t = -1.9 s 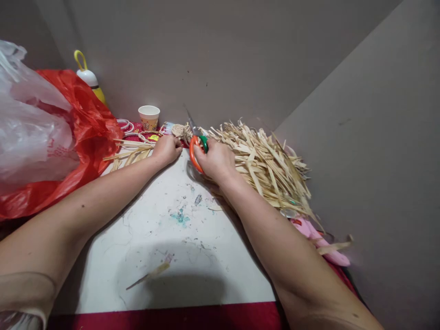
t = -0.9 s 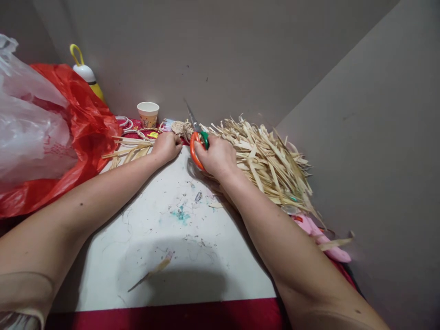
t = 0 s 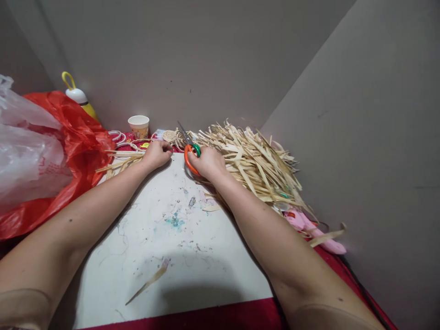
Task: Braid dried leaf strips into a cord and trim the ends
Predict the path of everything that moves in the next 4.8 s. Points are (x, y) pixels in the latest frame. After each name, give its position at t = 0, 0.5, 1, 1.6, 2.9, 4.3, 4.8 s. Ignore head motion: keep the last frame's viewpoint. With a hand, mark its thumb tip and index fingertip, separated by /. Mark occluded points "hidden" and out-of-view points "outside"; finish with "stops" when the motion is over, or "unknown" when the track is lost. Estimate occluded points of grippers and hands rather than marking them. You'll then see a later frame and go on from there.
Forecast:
scissors with orange and green handles: (190, 148) (190, 148) (190, 149) (189, 149) (178, 158) (177, 161) (182, 158)
right hand: (189, 152)/(198, 156) (190, 152)/(198, 157) (190, 152)/(197, 157) (189, 153)/(198, 157) (178, 160)/(188, 165) (178, 164)/(189, 165) (180, 160)/(191, 163)

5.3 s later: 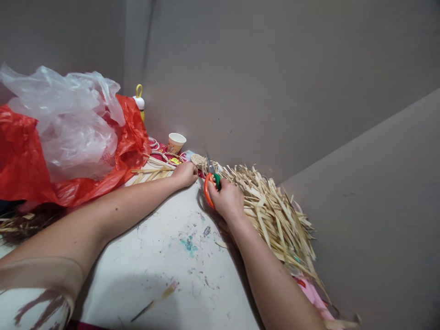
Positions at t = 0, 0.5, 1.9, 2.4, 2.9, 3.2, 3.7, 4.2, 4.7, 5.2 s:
scissors with orange and green handles: (212, 177) (204, 184) (212, 178) (205, 183) (213, 182) (221, 175) (221, 176) (227, 175) (245, 167) (275, 141)
thin braided leaf cord: (197, 170) (195, 171) (198, 172) (197, 172) (200, 170) (199, 171) (198, 169) (221, 149) (248, 86) (230, 106)
left hand: (194, 177)/(196, 179) (195, 177)/(196, 179) (195, 176)/(196, 179) (196, 177)/(197, 179) (197, 177)/(197, 179) (196, 176)/(196, 179) (195, 175)/(198, 173) (224, 145)/(227, 143) (260, 71)/(262, 69) (243, 103)/(248, 94)
right hand: (208, 183)/(215, 189) (205, 186)/(212, 192) (207, 183)/(215, 188) (207, 185)/(215, 190) (208, 183)/(216, 188) (216, 177)/(218, 186) (218, 176)/(216, 185) (223, 173)/(217, 184) (229, 168)/(226, 172) (262, 127)/(262, 139)

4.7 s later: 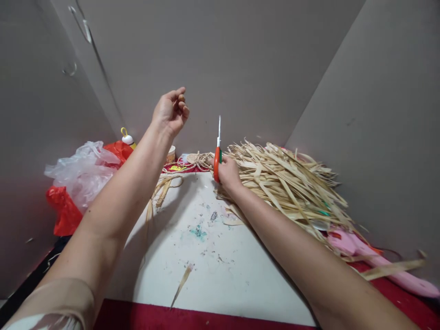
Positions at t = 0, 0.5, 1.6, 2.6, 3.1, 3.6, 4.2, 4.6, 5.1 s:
scissors with orange and green handles: (218, 153) (228, 123) (252, 156) (211, 222) stops
thin braided leaf cord: (180, 101) (174, 121) (194, 138) hidden hidden (354, 66) (260, 130) (227, 152) (200, 170)
left hand: (180, 90)/(182, 87) (179, 115)/(181, 108) (202, 131)/(200, 140) (151, 96)/(153, 99) (309, 209)/(299, 201) (332, 121)/(324, 132) (199, 149)/(200, 148) (177, 170)/(177, 170) (195, 170)/(194, 167)
right hand: (209, 159)/(212, 163) (215, 117)/(219, 126) (228, 160)/(240, 159) (204, 200)/(227, 213) (319, 60)/(318, 73) (365, 43)/(351, 59) (266, 224)/(248, 215) (256, 209)/(248, 207) (210, 171)/(209, 176)

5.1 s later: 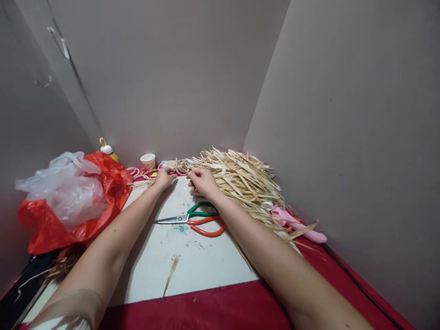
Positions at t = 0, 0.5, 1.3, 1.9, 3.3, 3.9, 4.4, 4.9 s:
thin braided leaf cord: (181, 175) (184, 176) (183, 177) (179, 162) hidden hidden hidden hidden
left hand: (176, 176)/(175, 173) (176, 177)/(176, 180) (175, 179)/(176, 180) (180, 169)/(179, 170) (226, 196)/(229, 187) (203, 182)/(209, 181) (173, 166)/(172, 165) (159, 181)/(160, 181)
right hand: (189, 175)/(188, 180) (191, 182)/(190, 186) (190, 185)/(190, 190) (180, 153)/(184, 159) (199, 124)/(202, 136) (189, 165)/(198, 178) (171, 239)/(166, 236) (210, 220)/(203, 219)

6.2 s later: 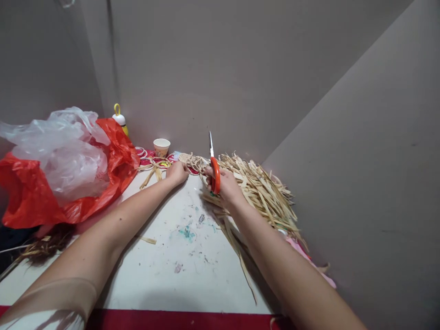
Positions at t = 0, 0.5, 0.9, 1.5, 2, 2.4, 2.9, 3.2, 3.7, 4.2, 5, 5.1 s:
scissors with orange and green handles: (214, 168) (207, 179) (197, 183) (195, 182) (194, 183) (198, 180) (202, 175) (198, 180) (201, 175) (195, 183) (199, 177) (196, 180)
right hand: (205, 169)/(209, 175) (201, 180)/(206, 187) (197, 189)/(205, 193) (195, 188)/(204, 191) (194, 188)/(203, 191) (196, 186)/(205, 189) stops

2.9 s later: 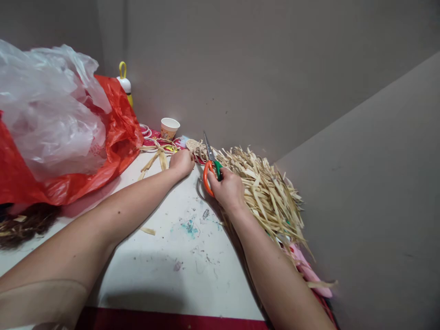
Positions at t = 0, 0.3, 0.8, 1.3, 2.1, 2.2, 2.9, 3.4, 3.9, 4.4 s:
scissors with orange and green handles: (211, 165) (206, 170) (211, 164) (201, 173) (208, 167) (204, 170) (210, 164) (201, 172) (210, 166) (218, 159)

